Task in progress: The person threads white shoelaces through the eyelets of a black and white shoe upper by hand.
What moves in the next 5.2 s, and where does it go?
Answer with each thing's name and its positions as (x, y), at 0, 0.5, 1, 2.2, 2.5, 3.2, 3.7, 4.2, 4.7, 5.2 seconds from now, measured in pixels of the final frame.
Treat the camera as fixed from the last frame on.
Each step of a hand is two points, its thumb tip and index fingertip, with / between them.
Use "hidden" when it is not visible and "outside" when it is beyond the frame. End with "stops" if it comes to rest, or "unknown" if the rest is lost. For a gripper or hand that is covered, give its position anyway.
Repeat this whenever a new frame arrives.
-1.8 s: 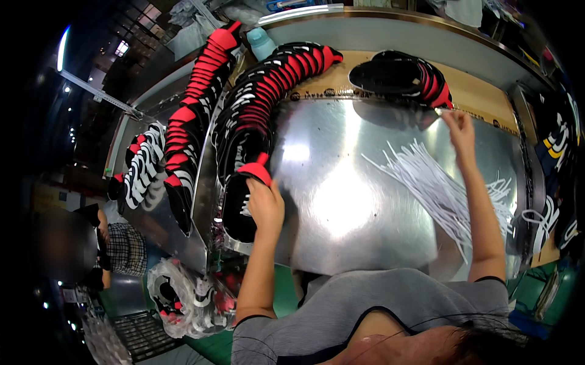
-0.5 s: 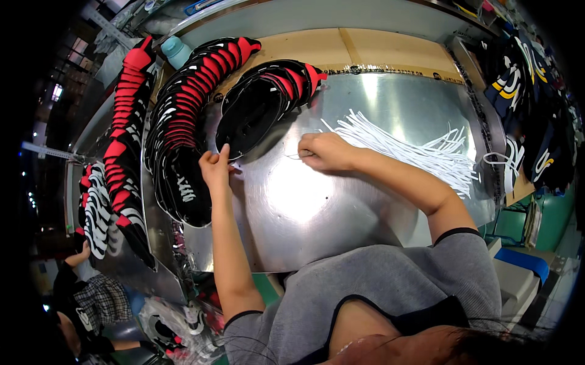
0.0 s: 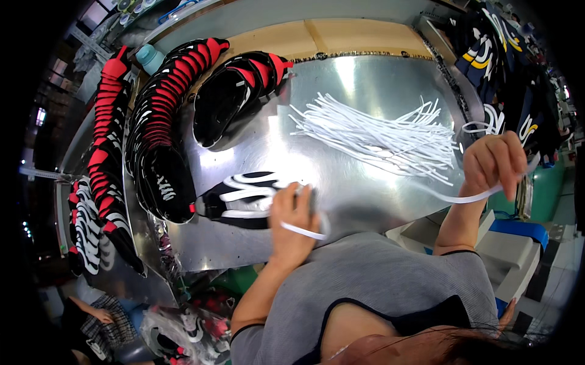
black shoe upper with white stripes: (249, 200) (264, 209) (266, 180) (261, 183) (269, 176) (257, 149) (247, 133) (269, 181) stops
white shoelace: (448, 198) (315, 214) (321, 211) (315, 209) (312, 205) (284, 185) (283, 173) (308, 180) (298, 174) (287, 170)
small lacing hook tool: (280, 159) (291, 179) (305, 174) (326, 141) (314, 135) (320, 198) (305, 184) (330, 172) (302, 156) (298, 183)
left hand: (319, 209)/(304, 189) (252, 189)/(255, 206) (275, 178)/(279, 171) (264, 180)/(272, 179) (280, 190)/(275, 175) (257, 181)/(254, 172) (249, 174)/(247, 162) (271, 199)/(269, 185) (288, 177)/(280, 181) (287, 182)/(281, 181)
right hand: (521, 172)/(516, 163) (279, 184)/(277, 188) (292, 181)/(292, 184) (311, 163)/(312, 142) (297, 144)/(301, 135) (308, 205)/(308, 207) (289, 196)/(294, 194) (314, 184)/(314, 181) (295, 154)/(300, 145) (302, 185)/(306, 181)

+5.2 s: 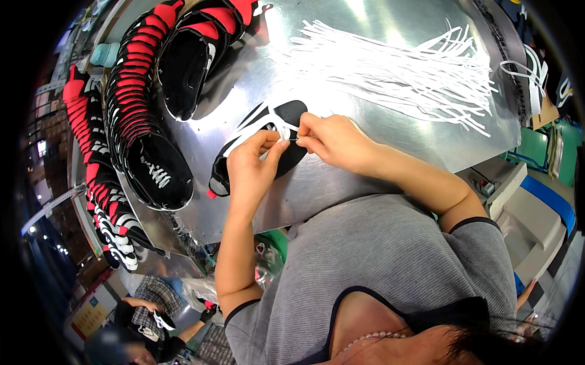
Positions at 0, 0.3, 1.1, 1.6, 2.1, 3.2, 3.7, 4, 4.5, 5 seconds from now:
black shoe upper with white stripes: (261, 141) (268, 147) (268, 155) (277, 151) (298, 142) (281, 153) (281, 156) (280, 155) (285, 151) (278, 161)
white shoelace: (281, 126) (292, 124) (315, 185) (319, 174) (227, 174) (313, 152) (314, 161) (310, 155) (312, 147) (233, 191)
small lacing hook tool: (296, 140) (296, 139) (322, 113) (331, 109) (366, 101) (318, 127) (321, 141) (302, 144) (301, 118) (294, 106)
left hand: (283, 140)/(276, 140) (287, 151)/(286, 140) (292, 160)/(299, 162) (289, 146)/(291, 142) (149, 226)/(147, 227) (285, 140)/(296, 152) (291, 152)/(291, 152) (295, 156)/(296, 158) (298, 149)/(299, 145) (140, 313)/(138, 310)
right hand: (301, 141)/(307, 135) (297, 149)/(301, 137) (304, 140)/(304, 108) (310, 128)/(315, 110) (343, 116)/(344, 99) (302, 141)/(303, 121) (317, 148)/(319, 138) (309, 149)/(313, 140) (301, 124)/(297, 114) (293, 112)/(293, 100)

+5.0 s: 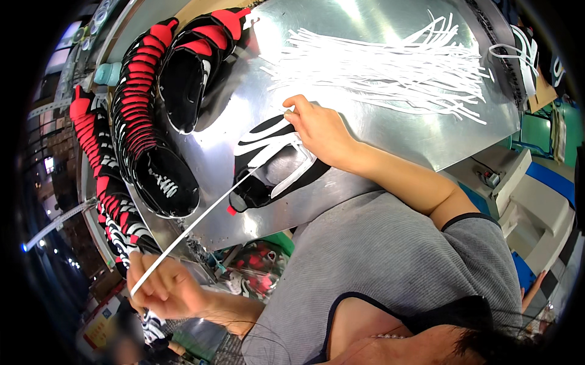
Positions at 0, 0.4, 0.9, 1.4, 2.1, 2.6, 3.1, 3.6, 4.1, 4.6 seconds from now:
black shoe upper with white stripes: (277, 162) (275, 156) (277, 152) (284, 158) (287, 172) (292, 167) (293, 164) (293, 159) (281, 146) (280, 136)
white shoelace: (233, 189) (295, 149) (297, 147) (306, 152) (307, 167) (305, 168) (307, 170) (304, 160) (297, 144) (299, 138)
small lacing hook tool: (289, 109) (306, 135) (307, 165) (333, 144) (294, 142) (312, 157) (305, 160) (323, 141) (322, 126) (328, 140)
left hand: (144, 298)/(143, 297) (293, 172)/(287, 169) (291, 168)/(283, 166) (302, 175)/(296, 175) (304, 177)/(270, 158) (293, 169)/(271, 153) (292, 168)/(272, 152) (285, 168)/(269, 143) (305, 178)/(281, 158) (300, 156)/(291, 157)
right hand: (288, 115)/(289, 104) (305, 140)/(301, 130) (314, 168)/(316, 162) (327, 155)/(324, 143) (285, 154)/(282, 148) (307, 162)/(306, 150) (311, 163)/(312, 154) (323, 154)/(321, 138) (311, 133)/(316, 125) (312, 150)/(315, 149)

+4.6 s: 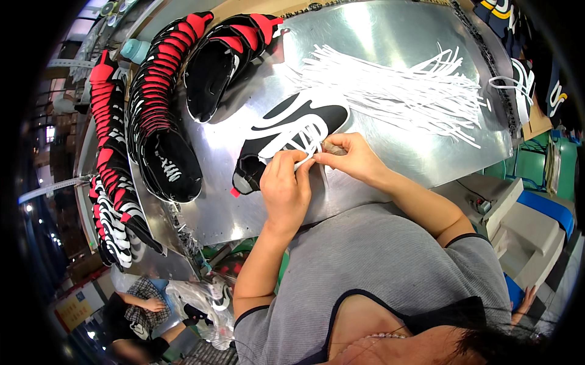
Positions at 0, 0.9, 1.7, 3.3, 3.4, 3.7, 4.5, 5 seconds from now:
black shoe upper with white stripes: (292, 137) (286, 142) (291, 152) (286, 165) (286, 165) (285, 165) (284, 161) (288, 162)
white shoelace: (309, 142) (305, 136) (308, 148) (304, 164) (305, 165) (301, 168) (301, 163) (297, 170)
small lacing hook tool: (335, 149) (329, 132) (321, 155) (315, 152) (316, 153) (295, 153) (309, 143) (314, 164)
left hand: (309, 159)/(301, 158) (306, 156)/(296, 150) (306, 168)/(299, 162) (294, 164)/(279, 151) (294, 164)/(278, 151) (293, 166)/(284, 149) (287, 159)/(259, 138) (294, 168)/(279, 144)
right hand: (319, 155)/(321, 156) (317, 139)/(322, 127) (329, 160)/(333, 156) (314, 154)/(316, 148) (314, 156)/(316, 150) (310, 162)/(308, 154) (305, 144)/(302, 137) (308, 166)/(296, 160)

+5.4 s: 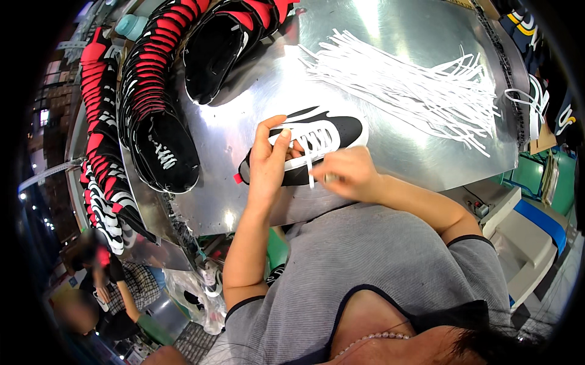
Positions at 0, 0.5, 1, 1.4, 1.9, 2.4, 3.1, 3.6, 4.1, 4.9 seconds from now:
black shoe upper with white stripes: (304, 145) (301, 143) (298, 139) (301, 147) (301, 162) (163, 167) (173, 164) stops
black shoe upper with white trim: (213, 57) (213, 57) (213, 57) (213, 57) (213, 57) (213, 57) (241, 104) (272, 150) (285, 132) (280, 167)
white shoelace: (312, 148) (312, 139) (308, 135) (317, 146) (313, 159) (247, 161) (169, 168) stops
white shoelace: hidden hidden hidden hidden hidden hidden (406, 197) (338, 182) (334, 163) (327, 186)
small lacing hook tool: (331, 177) (327, 170) (317, 157) (348, 135) (333, 126) (309, 55) (319, 92) (327, 125) (334, 130) (317, 141)
left hand: (287, 133)/(287, 122) (306, 166)/(295, 153) (310, 161)/(298, 152) (312, 172)/(311, 158) (284, 196)/(270, 180) (180, 131)/(160, 144) (229, 138)/(231, 129) (277, 133)/(276, 150) (301, 127)/(308, 122) (308, 150)/(307, 135)
right hand: (323, 177)/(318, 175) (322, 176)/(311, 155) (321, 157)/(327, 154) (336, 146)/(339, 136) (317, 135)/(316, 119) (311, 57)/(317, 53) (457, 127)/(451, 126) (315, 128)/(314, 130) (318, 134)/(319, 138) (320, 145)/(324, 140)

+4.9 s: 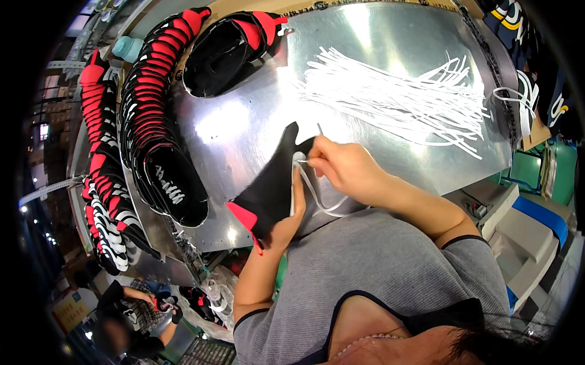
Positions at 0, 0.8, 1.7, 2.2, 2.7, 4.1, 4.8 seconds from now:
black shoe upper with white trim: (274, 187) (268, 157) (277, 168) (278, 166) (277, 167) (285, 171) (296, 151)
white shoelace: (320, 203) (355, 180) (324, 163) (301, 143) (298, 146) (330, 196) (313, 173)
small lacing hook tool: (308, 161) (333, 105) (340, 152) (310, 132) (319, 154) (344, 140) (356, 130)
left hand: (300, 170)/(298, 155) (286, 174)/(275, 164) (297, 180)/(291, 168) (305, 160)/(299, 160) (302, 157)/(291, 167) (305, 181)/(305, 172) (280, 160)/(277, 162)
right hand: (311, 163)/(315, 159) (311, 116)/(318, 105) (323, 167)/(323, 164) (295, 143)/(295, 138) (322, 160)/(323, 152) (321, 162)/(330, 132) (334, 142)/(344, 123)

